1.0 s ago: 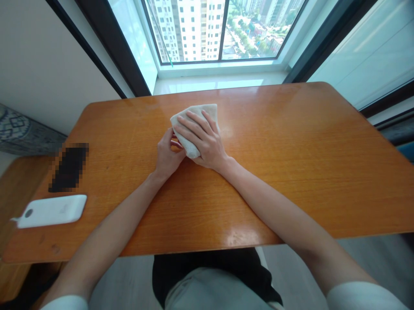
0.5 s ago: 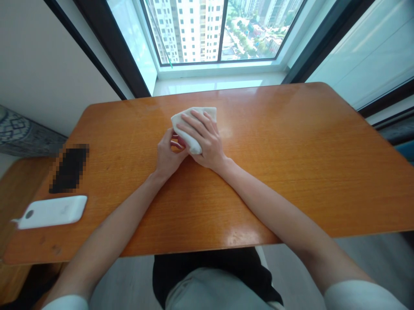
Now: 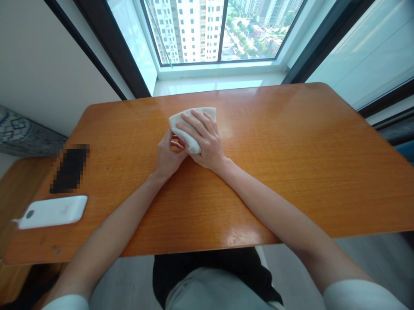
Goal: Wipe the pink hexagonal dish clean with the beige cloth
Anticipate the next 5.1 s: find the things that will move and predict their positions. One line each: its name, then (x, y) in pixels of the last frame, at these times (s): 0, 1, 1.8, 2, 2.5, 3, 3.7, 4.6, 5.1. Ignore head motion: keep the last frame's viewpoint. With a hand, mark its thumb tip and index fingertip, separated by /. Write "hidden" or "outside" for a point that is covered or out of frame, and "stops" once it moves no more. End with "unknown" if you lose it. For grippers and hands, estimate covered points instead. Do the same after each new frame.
pink hexagonal dish: (179, 142) (182, 139) (190, 141) (187, 139) (192, 135) (189, 137) (192, 133) (183, 139) (190, 132)
beige cloth: (192, 127) (192, 126) (197, 124) (194, 126) (206, 120) (198, 125) (210, 123) (187, 126) (207, 121)
left hand: (193, 144)/(183, 134) (194, 144)/(183, 133) (202, 153)/(191, 138) (198, 149)/(189, 134) (199, 148)/(188, 131) (197, 147)/(187, 132) (199, 148)/(187, 131) (198, 146)/(185, 133) (199, 147)/(185, 130)
right hand: (185, 142)/(176, 125) (191, 135)/(183, 120) (200, 127)/(195, 114) (191, 134)/(190, 115) (206, 119)/(200, 117) (199, 128)/(192, 117) (212, 114)/(205, 119) (188, 132)/(184, 117) (208, 113)/(202, 123)

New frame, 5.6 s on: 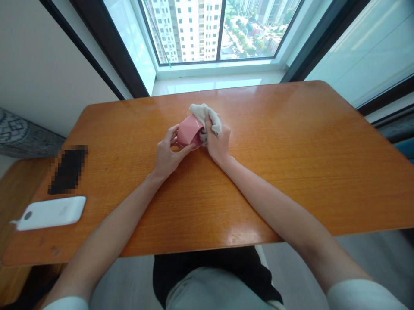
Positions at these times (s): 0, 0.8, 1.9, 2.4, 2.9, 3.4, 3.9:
pink hexagonal dish: (190, 133) (183, 139) hidden hidden (177, 145) (180, 142) (182, 141)
beige cloth: (206, 119) (187, 125) (182, 138) (181, 139) (184, 134) (187, 130) (187, 130)
left hand: (196, 146)/(183, 127) (196, 145)/(183, 130) (192, 145)/(184, 139) (192, 145)/(184, 141) (194, 146)/(182, 137) stops
right hand: (206, 118)/(200, 114) (187, 130)/(180, 115) (185, 143)/(177, 129) (182, 144)/(174, 130) (184, 138)/(178, 125) (189, 135)/(182, 121) (187, 136)/(181, 123)

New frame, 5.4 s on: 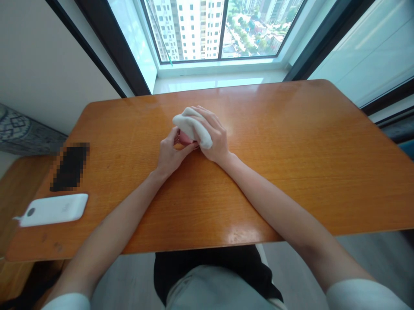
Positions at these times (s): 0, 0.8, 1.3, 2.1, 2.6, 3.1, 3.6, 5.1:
pink hexagonal dish: (186, 138) (187, 136) (188, 135) (191, 141) (192, 131) (181, 143) hidden (189, 132)
beige cloth: (193, 127) (197, 124) (196, 124) (197, 125) (210, 120) (188, 133) (183, 140) (206, 124)
left hand: (199, 144)/(188, 132) (197, 145)/(187, 135) (196, 144)/(187, 132) (204, 151)/(192, 138) (200, 145)/(188, 128) (196, 144)/(187, 139) (194, 144)/(188, 139) (198, 144)/(188, 129)
right hand: (194, 128)/(189, 117) (195, 130)/(190, 120) (195, 131)/(189, 120) (196, 127)/(193, 115) (213, 114)/(206, 112) (188, 136)/(183, 123) (181, 146)/(173, 134) (206, 116)/(200, 115)

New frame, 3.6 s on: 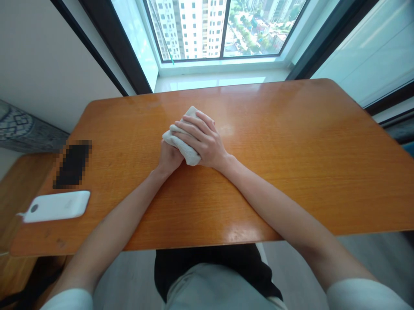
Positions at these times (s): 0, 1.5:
beige cloth: (184, 139) (207, 123)
left hand: (195, 142)/(189, 138) (199, 143)/(189, 128)
right hand: (182, 145)/(174, 133) (208, 114)/(201, 113)

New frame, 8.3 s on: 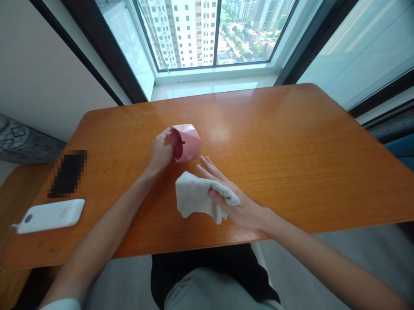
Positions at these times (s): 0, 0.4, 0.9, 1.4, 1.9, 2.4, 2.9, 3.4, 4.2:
pink hexagonal dish: (185, 143) (199, 145) (197, 146) (197, 146) (197, 146) (197, 146) (197, 146) (231, 120) (265, 114)
beige cloth: (202, 196) (248, 202) (218, 207) (214, 201) (206, 188) (206, 187) (206, 187) (206, 187) (226, 172)
left hand: (183, 134)/(183, 137) (188, 144)/(193, 145) (182, 156)/(189, 151) (208, 216)/(215, 190) (182, 175)/(189, 163) (174, 140)/(169, 129) stops
right hand: (206, 198)/(197, 166) (254, 189)/(247, 187) (230, 192)/(223, 186) (216, 212)/(211, 184) (221, 175)/(208, 166) (225, 132)/(227, 122) (221, 132)/(217, 118) (225, 131)/(222, 121) (212, 180)/(207, 157)

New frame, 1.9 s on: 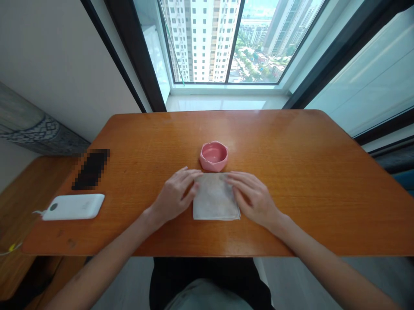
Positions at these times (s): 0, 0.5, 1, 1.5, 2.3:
pink hexagonal dish: (213, 157) (213, 157) (213, 157) (245, 136) (280, 134)
beige cloth: (215, 196) (215, 195) (215, 195) (215, 195) (236, 183)
left hand: (197, 181)/(204, 170) (189, 147)/(185, 136) stops
right hand: (234, 186)/(221, 175) (238, 145)/(239, 136) (236, 145)/(232, 132) (239, 145)/(236, 135) (223, 189)/(220, 167)

